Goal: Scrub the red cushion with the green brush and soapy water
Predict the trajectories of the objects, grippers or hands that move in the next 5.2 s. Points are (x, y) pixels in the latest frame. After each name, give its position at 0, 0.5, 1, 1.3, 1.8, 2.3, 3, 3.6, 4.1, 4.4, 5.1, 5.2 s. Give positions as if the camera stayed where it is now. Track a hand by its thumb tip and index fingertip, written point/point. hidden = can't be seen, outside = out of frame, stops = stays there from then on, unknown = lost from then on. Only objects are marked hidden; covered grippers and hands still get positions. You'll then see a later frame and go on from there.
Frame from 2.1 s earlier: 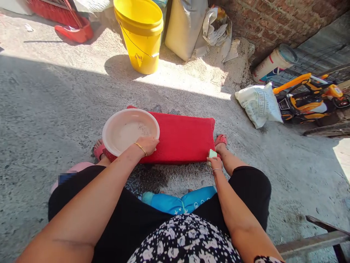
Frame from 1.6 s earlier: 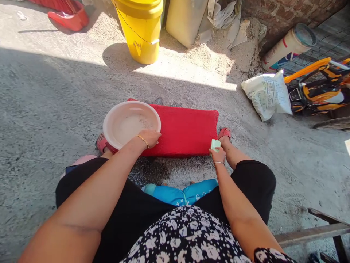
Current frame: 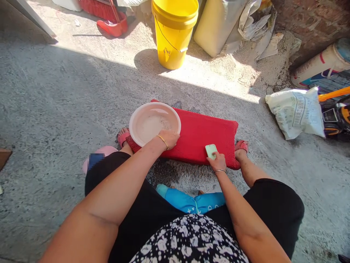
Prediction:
light green scrub brush: (211, 151) (191, 146) (231, 156) (217, 148) (190, 137) (223, 149) (237, 157) (224, 157) (206, 155) (232, 163) (197, 143) (209, 146)
right hand: (208, 158)/(212, 155) (190, 154)/(192, 149) (225, 159)/(229, 160) (212, 153)/(216, 152) (190, 145)/(192, 140) (212, 153)/(216, 151) (228, 158)/(232, 158) (217, 161)/(222, 159) (205, 162)/(209, 158) (223, 162)/(227, 163) (195, 151)/(198, 147) (203, 151)/(207, 149)

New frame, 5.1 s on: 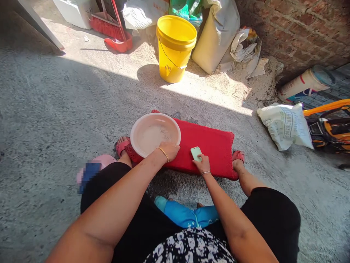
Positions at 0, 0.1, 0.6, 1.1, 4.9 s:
light green scrub brush: (196, 153) (207, 156) (182, 147) (210, 149) (230, 150)
right hand: (194, 161)/(197, 157) (202, 161)/(206, 159) (181, 154)/(183, 149) (205, 154)/(209, 152) (225, 153)/(228, 154)

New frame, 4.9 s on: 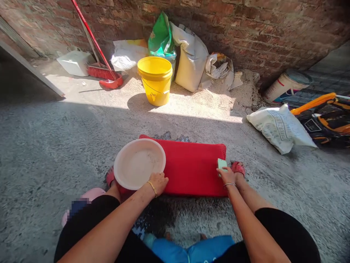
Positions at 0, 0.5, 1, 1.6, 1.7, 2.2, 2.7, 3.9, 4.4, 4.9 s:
light green scrub brush: (222, 165) (171, 158) (188, 164) (193, 168) (198, 172) (182, 169) (183, 179) (199, 184) (188, 177) (222, 179)
left hand: (164, 185)/(165, 184) (157, 187)/(159, 188) (151, 193)/(154, 193) (156, 193)/(158, 191) (156, 194)/(158, 192) (160, 187)/(162, 185) (154, 184)/(158, 181) (157, 183)/(160, 179) (154, 184)/(157, 180) (158, 184)/(160, 180)
right hand: (218, 169)/(222, 169) (171, 166)/(173, 160) (187, 170)/(190, 165) (192, 176)/(195, 168) (194, 178)/(199, 173) (181, 178)/(183, 170) (180, 187)/(184, 180) (197, 193)/(200, 186) (188, 186)/(190, 180) (215, 182)/(219, 181)

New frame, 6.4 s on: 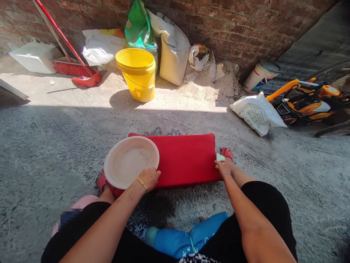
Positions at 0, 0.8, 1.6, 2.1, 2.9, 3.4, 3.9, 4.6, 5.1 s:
light green scrub brush: hidden (222, 161) (193, 163) (172, 170) (168, 183) (204, 176) (190, 170) (171, 191) (207, 171)
left hand: (157, 180)/(158, 177) (155, 179)/(156, 176) (148, 175)/(151, 171) (149, 175)/(152, 171) (151, 175)/(153, 171) (151, 175)/(153, 171) (152, 175)/(154, 171) (152, 176)/(155, 171) (152, 177)/(155, 174)

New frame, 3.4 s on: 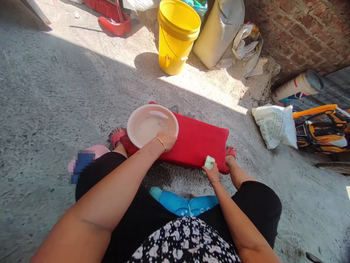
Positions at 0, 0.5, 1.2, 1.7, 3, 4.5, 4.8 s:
light green scrub brush: (209, 163) (199, 153) (177, 165) (215, 159) (226, 141) (185, 137) (176, 134)
left hand: (172, 144)/(173, 142) (173, 144)/(173, 142) (173, 146)/(174, 143) (173, 146)/(174, 145) (171, 151)/(170, 150) (187, 143)/(182, 135) (180, 140)/(173, 133)
right hand: (203, 166)/(210, 163) (196, 160)/(201, 154) (184, 171)/(178, 164) (216, 166)/(215, 159) (224, 146)/(226, 142) (226, 170)/(219, 166) (222, 177)/(216, 174)

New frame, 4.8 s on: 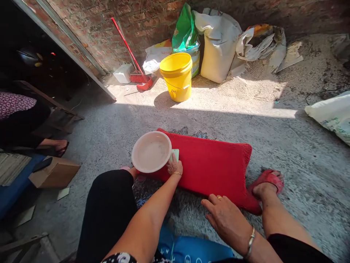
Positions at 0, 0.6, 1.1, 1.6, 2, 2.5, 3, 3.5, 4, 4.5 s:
light green scrub brush: (174, 156) (178, 153) (199, 154) (247, 186) (215, 145) (212, 142) (255, 189) (231, 164) (203, 162) (218, 191)
left hand: (178, 161)/(172, 154) (184, 157)/(177, 152) (201, 160)/(197, 154) (243, 194)/(246, 183) (220, 150)/(214, 143) (216, 147)/(210, 141) (251, 197)/(256, 187) (233, 175)/(231, 165) (208, 170)/(203, 161) (208, 195)/(207, 182)
right hand: (209, 212)/(203, 206) (206, 211)/(202, 209) (214, 211)/(210, 207) (212, 215)/(213, 209) (218, 212)/(219, 208) (216, 212)/(216, 205) (217, 212)/(217, 209) (217, 211)/(217, 212) (213, 220)/(213, 218) (212, 217)/(209, 212)

